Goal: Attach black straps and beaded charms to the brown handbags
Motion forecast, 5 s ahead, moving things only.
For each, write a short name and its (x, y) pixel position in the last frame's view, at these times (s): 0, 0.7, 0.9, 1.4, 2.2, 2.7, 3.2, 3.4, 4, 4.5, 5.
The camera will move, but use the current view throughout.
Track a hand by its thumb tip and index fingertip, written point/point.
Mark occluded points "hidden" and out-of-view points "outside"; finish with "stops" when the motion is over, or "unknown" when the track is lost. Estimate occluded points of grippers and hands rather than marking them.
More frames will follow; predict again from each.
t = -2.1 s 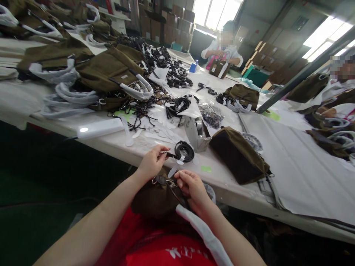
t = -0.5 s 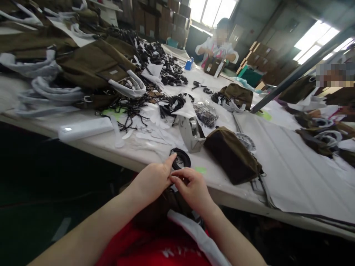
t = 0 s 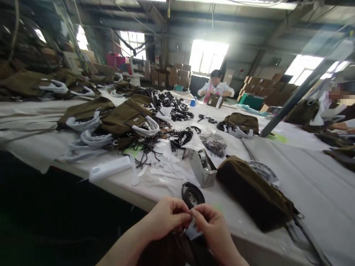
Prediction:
brown handbag with wrapped handles: (166, 253) (187, 265) outside outside outside (189, 258) (184, 265) outside (176, 257) (176, 262) outside
coiled black strap: (192, 196) (194, 200) (194, 197) (193, 198) (193, 198) (191, 195) (200, 200) (202, 199) (193, 234) (207, 228) (184, 245)
left hand: (194, 218)/(191, 223) (192, 225)/(192, 239) (191, 230)/(188, 244) (192, 233)/(190, 246) (192, 234)/(195, 240) outside outside outside outside outside (172, 256)/(185, 247)
right hand: (190, 210)/(191, 218) (197, 233)/(190, 209) (197, 239)/(189, 209) (195, 241)/(186, 211) (193, 240)/(183, 213) (202, 210)/(195, 205) (201, 210)/(198, 207) (205, 220)/(203, 211) (220, 259)/(207, 257) (218, 211)/(205, 215) (193, 236)/(185, 236)

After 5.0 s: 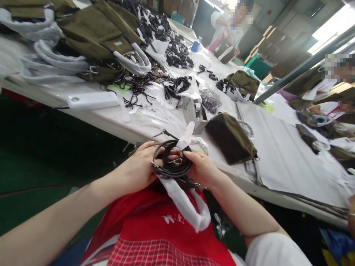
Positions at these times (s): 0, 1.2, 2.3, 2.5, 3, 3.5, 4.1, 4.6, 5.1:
brown handbag with wrapped handles: (161, 174) (161, 167) (173, 170) (171, 169) (171, 164) (167, 169) (170, 163) (161, 164) (160, 167)
coiled black strap: (174, 159) (167, 171) (173, 180) (171, 179) (167, 173) (165, 176) (170, 169) (164, 166) (167, 166)
left hand: (163, 168)/(173, 164) (147, 182)/(160, 177) (172, 153)/(171, 159) (169, 166)/(169, 165) (171, 163)/(172, 166) (157, 155)/(164, 154) (170, 159)/(165, 169) (165, 152)/(158, 165) (162, 155)/(162, 163)
right hand: (183, 153)/(175, 156) (176, 184)/(174, 184) (181, 189)/(179, 186) (181, 185)/(179, 186) (168, 173)/(162, 174) (168, 177)/(165, 180) (177, 171)/(172, 169) (170, 167)/(169, 169) (165, 157)/(167, 160)

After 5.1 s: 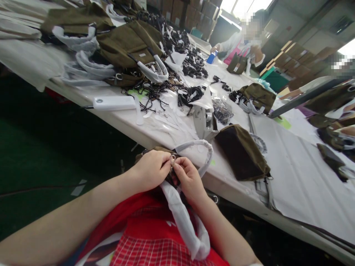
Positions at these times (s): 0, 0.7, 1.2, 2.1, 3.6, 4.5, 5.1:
brown handbag with wrapped handles: (168, 174) (171, 175) (171, 175) (164, 179) (157, 181) (165, 175) (177, 179)
coiled black strap: (174, 174) (189, 173) (179, 174) (173, 180) hidden hidden hidden
left hand: (171, 162)/(169, 170) (169, 168)/(167, 172) (168, 170)/(164, 176) (148, 171)/(147, 173) (147, 168)/(157, 164) (166, 165)/(167, 161) (176, 166)/(176, 169)
right hand: (173, 164)/(175, 167) (189, 161)/(186, 164) (181, 165)/(177, 165) (179, 164)/(173, 165) (157, 170)/(154, 171) (168, 166)/(167, 172) (182, 169)/(177, 163)

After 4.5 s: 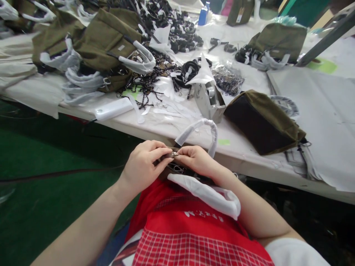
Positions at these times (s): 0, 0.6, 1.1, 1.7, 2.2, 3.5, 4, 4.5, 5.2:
brown handbag with wrapped handles: (173, 167) (182, 170) (177, 172) (174, 172) (175, 173) (171, 172) (164, 168) (159, 164) (185, 162)
left hand: (170, 158)/(171, 152) (176, 158)/(179, 160) (172, 152)/(172, 155) (178, 160)/(175, 166) (179, 164)/(177, 169) (178, 167)/(177, 175) unknown
right hand: (174, 158)/(175, 163) (183, 159)/(179, 153) (181, 158)/(179, 157) (176, 170)/(182, 140) (171, 174)/(183, 134) (169, 175)/(178, 135) unknown

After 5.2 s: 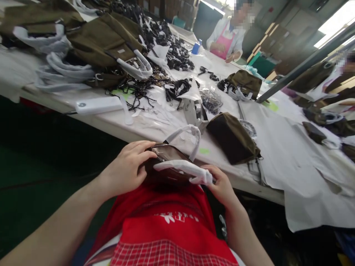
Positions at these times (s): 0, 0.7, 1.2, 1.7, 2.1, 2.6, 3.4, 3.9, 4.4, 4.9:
brown handbag with wrapped handles: (171, 166) (164, 169) (162, 155) (163, 159) (164, 164) stops
beaded charm with ring: hidden hidden hidden (127, 84) (168, 161) (178, 181) (166, 189) (183, 186) (197, 190) (191, 179)
left hand: (146, 167)/(156, 159) (148, 149)/(142, 150) (144, 156)/(136, 142) unknown
right hand: (204, 180)/(200, 172) (190, 139)/(184, 134) (146, 96)/(144, 96) (146, 90)/(145, 97) (182, 173)/(179, 178) (192, 168)/(188, 167) (185, 182)/(181, 184) (195, 177)/(190, 182) (194, 171)/(192, 177) (184, 162)/(184, 167)

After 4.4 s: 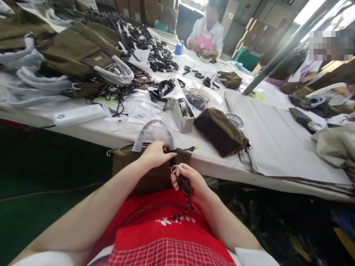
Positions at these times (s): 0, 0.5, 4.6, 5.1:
beaded charm with ring: (184, 186) (178, 177) hidden hidden
brown handbag with wrapped handles: (79, 50) (79, 50) (79, 50) (75, 44)
left hand: (175, 153)/(169, 150) (176, 148)/(171, 152) (97, 85)/(96, 84) (89, 60)/(82, 54)
right hand: (179, 168)/(179, 174) (170, 161)/(170, 165) (188, 127)/(188, 128) unknown

